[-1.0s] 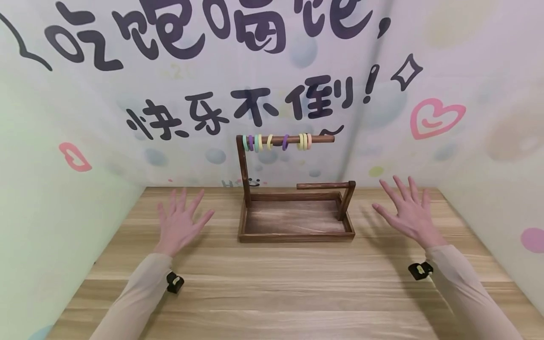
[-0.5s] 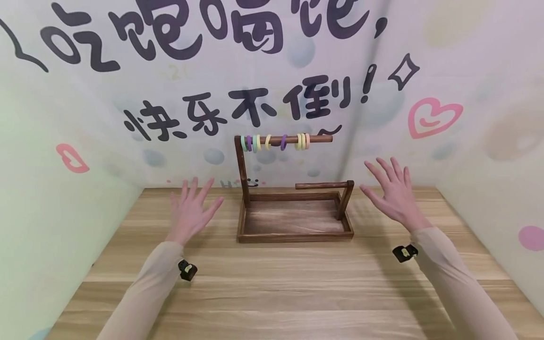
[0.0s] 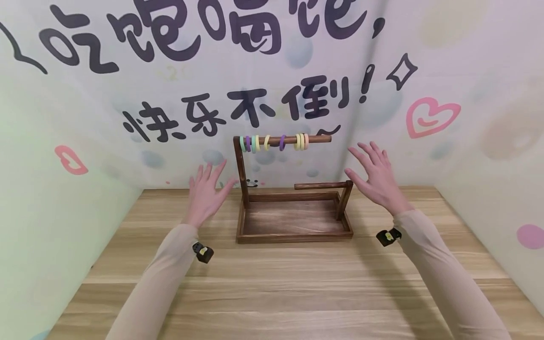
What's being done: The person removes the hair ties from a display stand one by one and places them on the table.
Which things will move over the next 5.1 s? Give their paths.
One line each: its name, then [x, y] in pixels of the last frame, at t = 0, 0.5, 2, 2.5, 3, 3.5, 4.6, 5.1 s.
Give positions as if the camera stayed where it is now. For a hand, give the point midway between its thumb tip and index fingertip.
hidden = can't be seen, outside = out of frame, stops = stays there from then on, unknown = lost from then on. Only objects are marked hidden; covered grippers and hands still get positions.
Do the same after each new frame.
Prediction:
peach hair tie: [306, 141] [306, 141] [306, 141] [306, 141] [305, 141] [309, 140] [330, 139] [339, 140]
left hand: [229, 169] [234, 148] [239, 137] stops
right hand: [347, 160] [339, 153] [307, 140] [304, 141] [302, 140] [306, 139] [327, 137] [337, 140]

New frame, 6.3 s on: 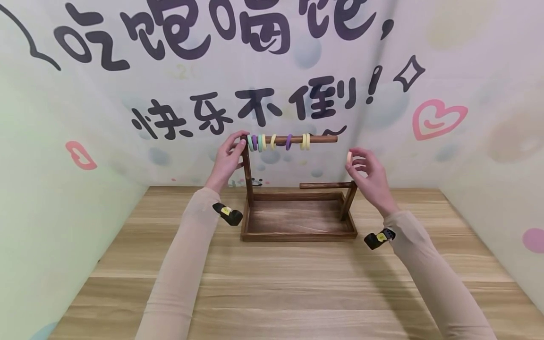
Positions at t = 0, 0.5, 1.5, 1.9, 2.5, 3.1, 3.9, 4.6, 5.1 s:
peach hair tie: [349, 158] [340, 169] [323, 193] [317, 203] [303, 217] [292, 228] [268, 244] [260, 254] [265, 260]
right hand: [347, 158] [339, 169] [323, 194] [317, 203] [303, 217] [290, 229] [266, 246] [257, 256] [262, 262]

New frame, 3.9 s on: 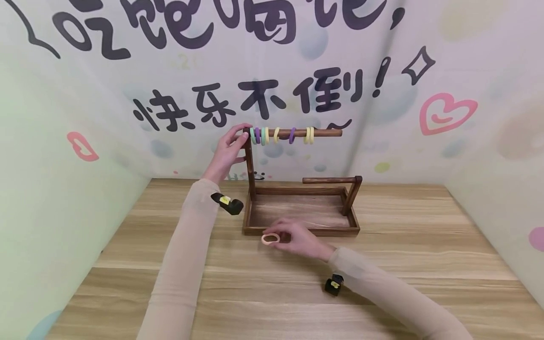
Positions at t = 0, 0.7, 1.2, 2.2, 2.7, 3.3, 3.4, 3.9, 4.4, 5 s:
peach hair tie: [270, 239] [262, 249] [267, 255] stops
right hand: [268, 240] [259, 251] [264, 256] [288, 230] [293, 217] [303, 192] [304, 187] [314, 167] [323, 147] [323, 133]

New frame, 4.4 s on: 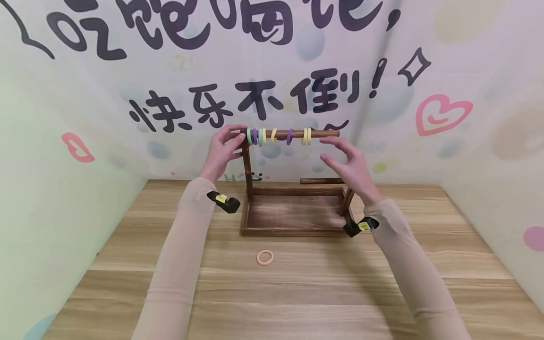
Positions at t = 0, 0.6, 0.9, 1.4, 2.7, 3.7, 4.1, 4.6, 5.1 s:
yellow hair tie: [309, 136] [309, 136] [309, 136] [309, 136] [320, 134] [339, 133] [349, 139] [353, 145] [348, 156]
right hand: [320, 148] [320, 133] [317, 133] [312, 133] [317, 134] [336, 132] [346, 138] [349, 145] [345, 156]

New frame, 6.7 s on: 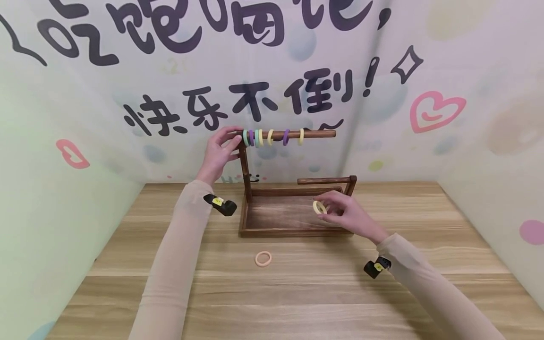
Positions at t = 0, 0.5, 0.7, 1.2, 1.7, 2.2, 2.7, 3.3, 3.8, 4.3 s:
yellow hair tie: [320, 208] [311, 221] [307, 225] [299, 235] [289, 247] [281, 257] [278, 257] [270, 256] stops
right hand: [316, 209] [307, 221] [304, 225] [295, 236] [284, 249] [276, 260] [273, 260] [266, 259] [266, 258] [274, 243]

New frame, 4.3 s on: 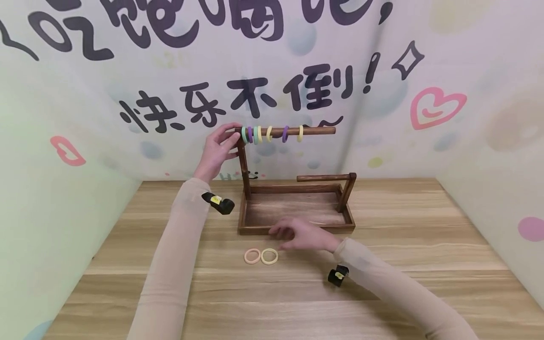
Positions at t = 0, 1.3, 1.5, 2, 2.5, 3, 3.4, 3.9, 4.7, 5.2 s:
yellow hair tie: [301, 133] [301, 133] [301, 133] [301, 133] [301, 133] [301, 133] [301, 133] [303, 132] [317, 129] [328, 130]
right hand: [273, 241] [299, 177] [303, 167] [312, 142] [311, 129] [302, 129] [298, 132] [300, 132] [314, 130] [325, 130]

